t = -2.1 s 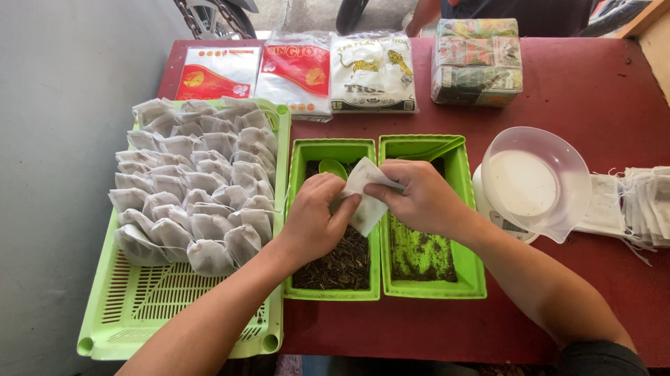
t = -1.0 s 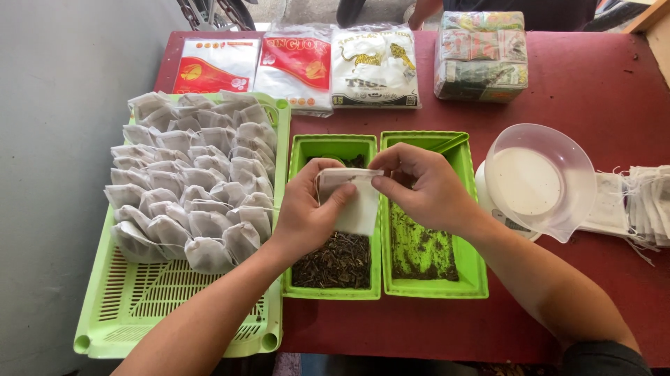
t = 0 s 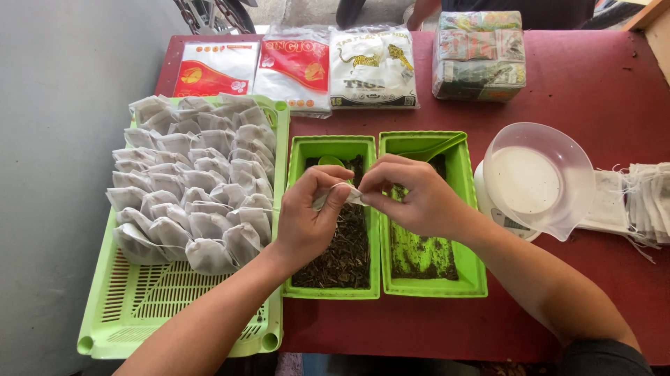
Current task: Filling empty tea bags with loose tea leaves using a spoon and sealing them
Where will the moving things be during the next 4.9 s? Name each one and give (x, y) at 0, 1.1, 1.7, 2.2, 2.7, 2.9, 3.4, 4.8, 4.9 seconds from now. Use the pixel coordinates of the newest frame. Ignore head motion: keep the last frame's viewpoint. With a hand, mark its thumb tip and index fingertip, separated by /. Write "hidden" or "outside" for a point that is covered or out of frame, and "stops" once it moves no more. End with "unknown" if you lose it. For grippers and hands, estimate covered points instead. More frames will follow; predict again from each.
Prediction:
white drawstring tea bag: (349, 195) (359, 205) (353, 197) (347, 206) (345, 204) (346, 204) (345, 207) (308, 175) (306, 173)
green plastic spoon: (331, 162) (331, 162) (331, 162) (331, 162) (331, 162) (331, 162) (331, 162) (341, 186) (340, 185)
left hand: (344, 184)/(342, 189) (355, 193)/(347, 206) (372, 225)/(358, 171) (363, 218)/(348, 171) (351, 211)/(347, 170) (355, 216)/(349, 192) (352, 208)/(349, 197) (334, 176)/(322, 174) (332, 173)/(318, 173)
right hand: (364, 197)/(355, 192) (360, 205)/(360, 200) (358, 200)/(354, 206) (355, 225)/(352, 216) (356, 235)/(343, 215) (358, 221)/(346, 217) (357, 216)/(350, 212) (349, 205)/(354, 177) (350, 200)/(351, 177)

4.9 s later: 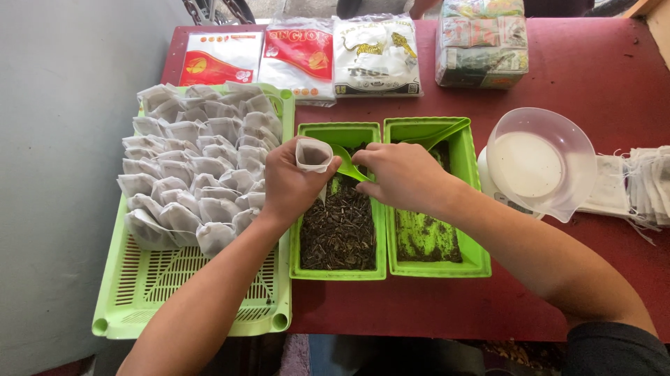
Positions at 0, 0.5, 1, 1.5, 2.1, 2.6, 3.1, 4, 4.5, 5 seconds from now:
white drawstring tea bag: (314, 158) (313, 159) (312, 157) (310, 156) (317, 162) (313, 159) (312, 158) (309, 157) (327, 168) (336, 178)
green plastic spoon: (349, 167) (345, 172) (343, 150) (341, 154) (336, 186) (336, 185) (353, 174) (357, 181) (376, 150) (375, 145)
left hand: (340, 158)/(326, 158) (340, 156)/(327, 157) (338, 156)/(327, 157) (337, 152)/(323, 154) (340, 158)/(329, 160) (333, 156)/(326, 155) (331, 152)/(324, 153) (328, 149)/(320, 150) (338, 168)/(337, 172) (353, 182)/(348, 183)
right hand: (357, 184)/(357, 163) (363, 185)/(350, 167) (342, 157)/(338, 147) (340, 155)/(324, 145) (341, 167)/(338, 179) (338, 174)/(336, 187) (363, 157)/(360, 167) (367, 153)/(360, 165) (394, 115)/(383, 127) (393, 118)/(384, 129)

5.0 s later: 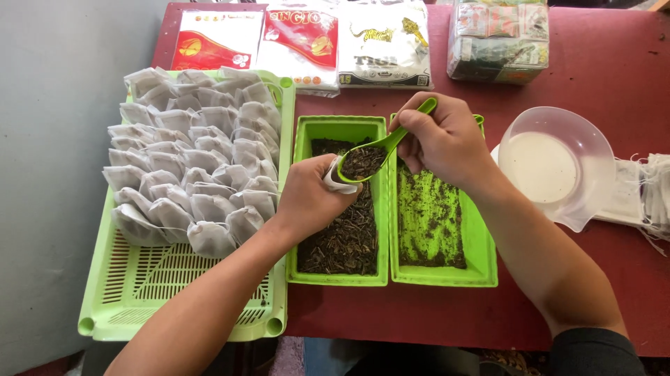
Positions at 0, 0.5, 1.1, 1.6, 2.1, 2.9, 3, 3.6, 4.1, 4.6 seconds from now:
white drawstring tea bag: (338, 178) (347, 184) (336, 183) (330, 171) (321, 160) (321, 161) (320, 162) (323, 163) (315, 161) (309, 157)
green plastic spoon: (383, 146) (375, 160) (339, 182) (341, 169) (396, 139) (357, 161) (356, 150) (357, 193) (363, 178) (373, 182)
left hand: (356, 182)/(351, 183) (366, 191)/(357, 185) (358, 193)/(361, 177) (349, 176)/(348, 155) (341, 167)/(338, 148) (339, 166)/(337, 148) (340, 166)/(337, 148) (342, 169)/(340, 152) (336, 165)/(335, 147) (332, 160)/(326, 143)
right hand: (403, 116)/(393, 127) (388, 140)/(384, 149) (350, 197)/(339, 188) (360, 198)/(348, 189) (426, 125)/(412, 130) (369, 163)/(369, 159) (370, 160)/(368, 153) (360, 186)/(356, 192) (376, 155)/(368, 166) (382, 150)/(376, 166)

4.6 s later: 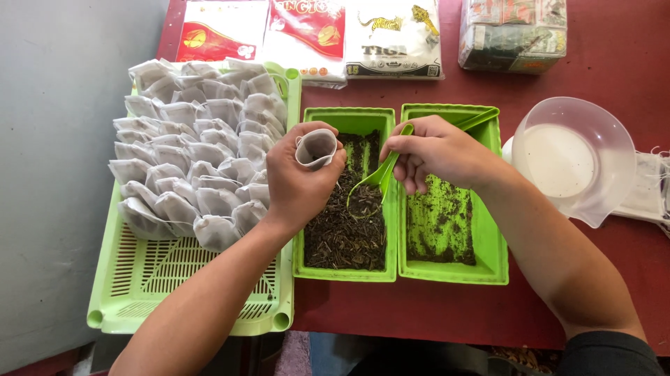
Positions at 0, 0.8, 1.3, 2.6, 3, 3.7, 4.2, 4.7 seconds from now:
white drawstring tea bag: (316, 149) (318, 149) (332, 157) (358, 176) (358, 175) (363, 179) (349, 174) (340, 167)
green plastic spoon: (381, 175) (383, 177) (393, 162) (412, 138) (405, 137) (397, 137) (385, 148) (368, 153)
left hand: (340, 153)/(334, 135) (339, 152)/(336, 134) (350, 164)/(350, 145) (367, 188)/(369, 145) (368, 190)/(367, 142) (376, 199)/(366, 132) (366, 180)/(358, 126) (365, 172)/(353, 124)
right hand: (391, 143)/(385, 159) (386, 150)/(380, 166) (409, 125)/(396, 143) (401, 139)/(393, 140) (399, 138)/(391, 141) (392, 145)/(385, 147) (385, 185)/(377, 173) (378, 185)/(370, 172)

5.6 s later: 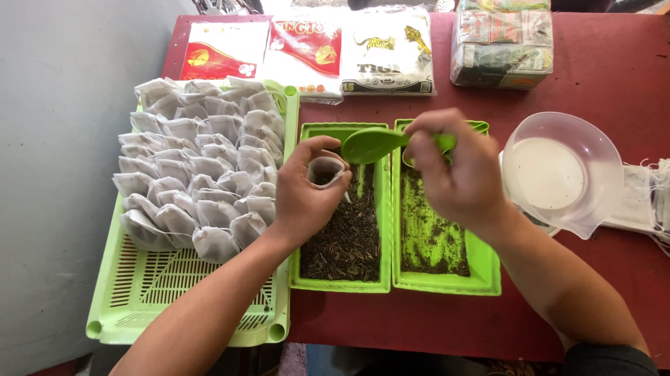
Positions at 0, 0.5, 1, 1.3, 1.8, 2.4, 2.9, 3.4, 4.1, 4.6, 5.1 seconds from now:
white drawstring tea bag: (326, 173) (327, 174) (331, 175) (337, 180) (369, 186) (365, 190) (371, 193) (370, 202) (370, 182) (371, 184) (376, 184)
green plastic spoon: (393, 141) (371, 166) (370, 140) stops
left hand: (349, 175)/(340, 143) (348, 176)/(341, 144) (349, 179)/(344, 146) (353, 185)/(350, 150) (380, 220)/(352, 137) (386, 215)/(370, 215) (384, 221)/(370, 216) (381, 218)/(375, 216) (380, 195)/(382, 204) (365, 177)/(370, 195) (370, 177)/(376, 186)
right hand: (420, 137)/(408, 135) (383, 149)/(379, 149) (383, 153)/(376, 128) (361, 191)/(347, 175) (386, 165)/(373, 166) (382, 196)/(382, 196) (381, 182)/(368, 186) (378, 195)/(375, 198) (391, 167)/(391, 169) (388, 161)/(387, 163) (386, 166)/(387, 168)

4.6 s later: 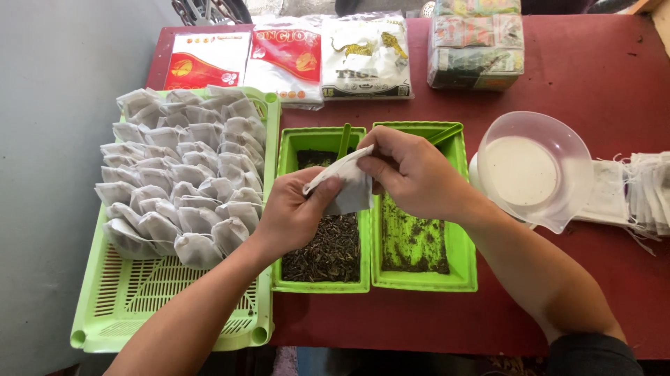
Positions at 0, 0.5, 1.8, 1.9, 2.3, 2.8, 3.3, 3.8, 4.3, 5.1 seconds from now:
white drawstring tea bag: (344, 184) (349, 184) (341, 172) (340, 174) (341, 180) (345, 185) (347, 175) (430, 156) (542, 132) (519, 136)
left hand: (337, 177)/(345, 195) (343, 177)/(350, 186) (360, 195)/(358, 178) (361, 200)/(356, 181) (363, 201)/(365, 189) (349, 189)/(357, 187) (360, 204)/(356, 194) (436, 183)/(429, 172) (526, 154)/(509, 139) (502, 145)/(516, 98)
right hand: (360, 161)/(360, 164) (357, 166)/(359, 168) (350, 187)/(352, 181) (348, 186)/(350, 186) (351, 185)/(356, 189) (356, 178)/(363, 188) (361, 170)/(368, 179) (434, 182)/(447, 162) (552, 136)/(550, 132) (540, 136)/(545, 106)

